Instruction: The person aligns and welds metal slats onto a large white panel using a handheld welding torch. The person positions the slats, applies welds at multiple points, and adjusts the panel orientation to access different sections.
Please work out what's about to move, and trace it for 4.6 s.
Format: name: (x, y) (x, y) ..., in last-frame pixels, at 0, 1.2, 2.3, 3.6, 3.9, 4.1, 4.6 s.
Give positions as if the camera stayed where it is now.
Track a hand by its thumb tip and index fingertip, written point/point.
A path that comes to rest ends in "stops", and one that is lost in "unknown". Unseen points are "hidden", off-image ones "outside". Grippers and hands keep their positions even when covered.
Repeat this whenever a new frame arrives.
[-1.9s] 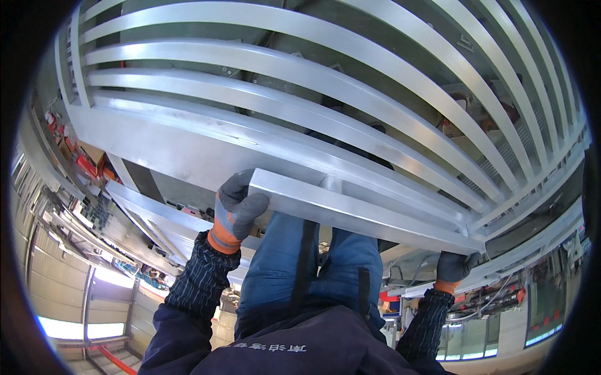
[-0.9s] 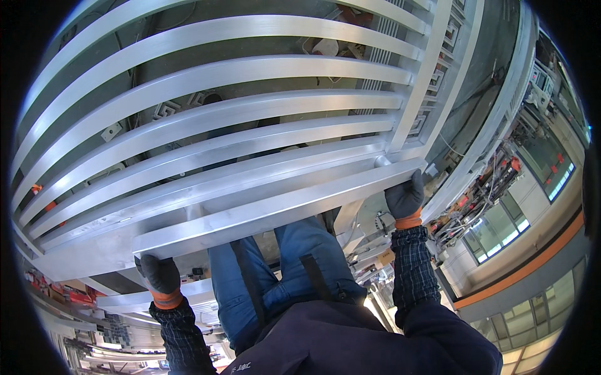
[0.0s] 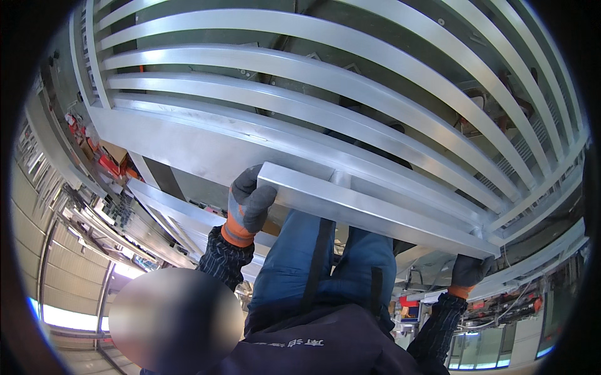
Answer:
silver aluminum handle bar: (385, 217) (389, 215) (396, 209) (431, 198) stops
handheld welding torch: hidden hidden hidden (364, 272) (368, 312) (355, 351) (349, 317)
left hand: (268, 192)/(273, 169) (275, 195)/(278, 171) (243, 175)/(257, 159) (262, 279)/(259, 245) (240, 280)/(242, 245) (256, 287)/(268, 233) (350, 187)/(372, 123)
right hand: (492, 259)/(490, 239) (493, 260)/(490, 239) (483, 265)/(479, 243) (365, 257)/(373, 255) (372, 290)/(378, 293) (357, 333)/(361, 339) (318, 319)/(326, 308)

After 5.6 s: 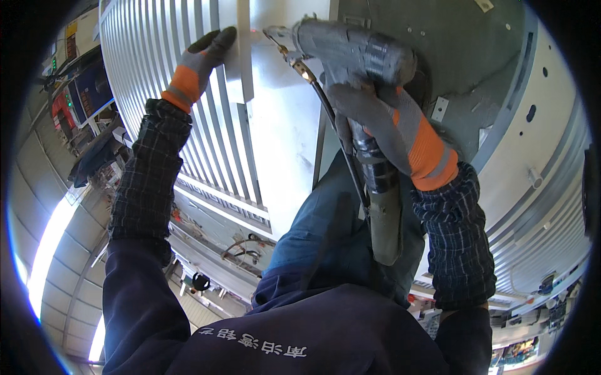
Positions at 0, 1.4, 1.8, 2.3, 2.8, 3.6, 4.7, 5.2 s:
silver aluminum handle bar: (235, 19) (231, 20) (232, 13) (231, 6) outside outside outside outside
handheld welding torch: (352, 61) (346, 54) (337, 53) (330, 51) (386, 40) hidden hidden hidden
left hand: (226, 41)/(230, 33) (222, 40)/(227, 34) (228, 39)/(227, 39) (229, 40)/(230, 40) (236, 43)/(231, 44) outside outside outside
right hand: (353, 118)/(339, 97) (354, 121)/(340, 89) (340, 122)/(326, 93) (317, 93)/(325, 103) (381, 103)/(369, 89) unknown

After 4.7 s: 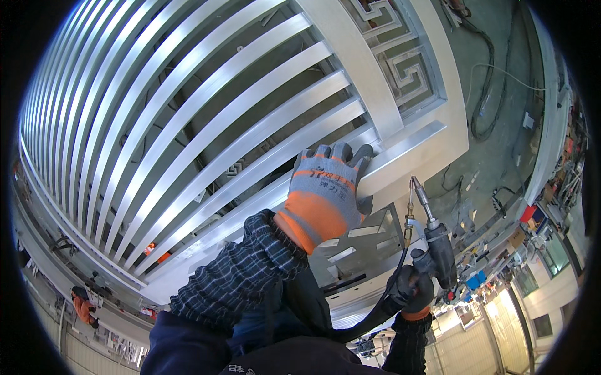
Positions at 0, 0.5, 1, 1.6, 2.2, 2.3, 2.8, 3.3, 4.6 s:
silver aluminum handle bar: (364, 186) (347, 172) (313, 152) (316, 154) (318, 156) (317, 156) (306, 160) (302, 157) (286, 185)
handheld welding torch: (438, 253) (431, 243) (414, 223) (411, 221) (412, 224) (411, 225) (439, 259) (439, 261) (441, 271)
left hand: (355, 209)/(351, 162) (353, 193)/(355, 147) (336, 173)/(337, 143) (339, 175)/(340, 143) (347, 176)/(340, 145) (346, 175)/(340, 143) (313, 210)/(305, 169) (296, 212)/(286, 190) (305, 213)/(291, 189)
right hand: (415, 276)/(406, 275) (414, 268)/(405, 263) (396, 258)/(393, 243) (387, 259)/(389, 245) (392, 256)/(385, 248) (391, 257)/(384, 249) (421, 286)/(415, 279) (415, 289)/(413, 281) (411, 292)/(408, 285)

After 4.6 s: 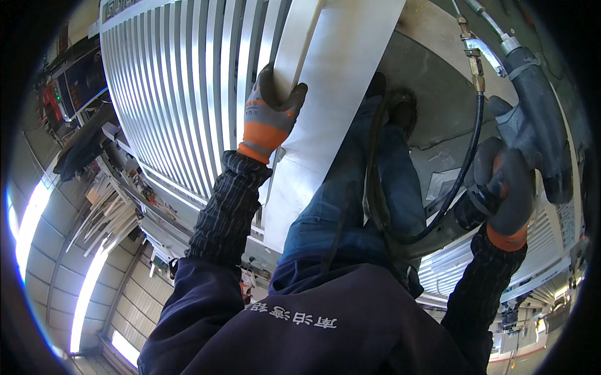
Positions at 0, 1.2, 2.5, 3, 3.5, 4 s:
silver aluminum handle bar: (285, 80) (215, 61) (223, 100) (223, 100) (217, 104) (177, 151)
handheld welding torch: (535, 122) (543, 103) outside (163, 108) hidden (89, 137)
left hand: (304, 92)/(282, 78) (238, 66)/(203, 63) (288, 145)/(300, 155) (284, 148)/(296, 153) (243, 144)/(233, 132) (271, 150)/(281, 159)
right hand: (499, 172)/(495, 162) (516, 135)/(495, 124) (418, 14)/outside (147, 144)/(187, 98) unknown

